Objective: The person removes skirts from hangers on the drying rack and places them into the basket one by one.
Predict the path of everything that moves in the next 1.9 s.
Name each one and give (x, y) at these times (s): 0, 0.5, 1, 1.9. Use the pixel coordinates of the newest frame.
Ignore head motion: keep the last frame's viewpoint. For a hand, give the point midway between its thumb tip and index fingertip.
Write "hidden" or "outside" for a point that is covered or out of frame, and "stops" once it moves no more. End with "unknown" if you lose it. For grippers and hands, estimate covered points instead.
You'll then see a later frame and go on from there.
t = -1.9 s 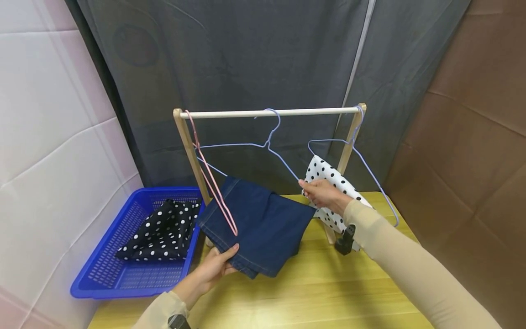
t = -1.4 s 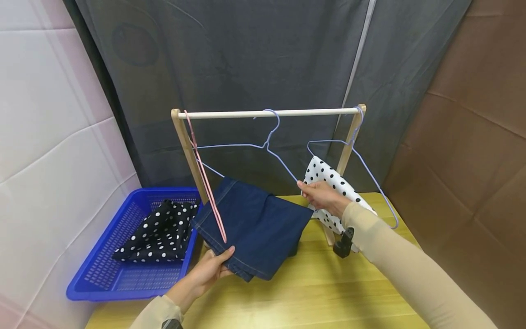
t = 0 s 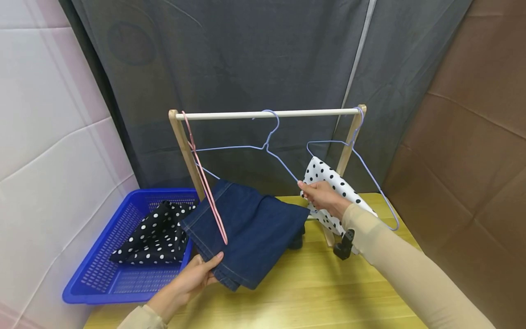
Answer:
left hand: (216, 252) (210, 254) (203, 254) (217, 254)

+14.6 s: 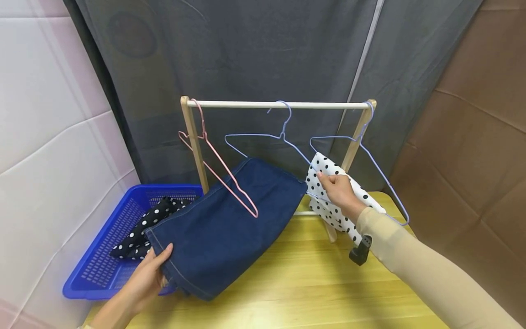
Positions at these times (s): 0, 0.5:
left hand: (164, 241) (158, 230)

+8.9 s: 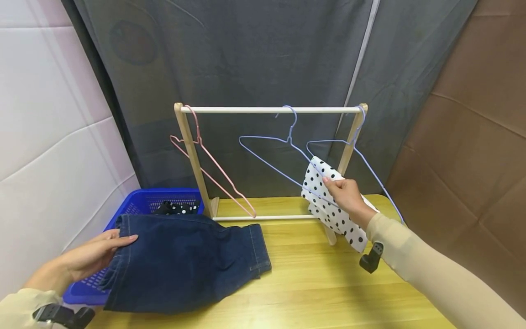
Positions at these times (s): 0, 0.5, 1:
left hand: (120, 241) (121, 234) (124, 227)

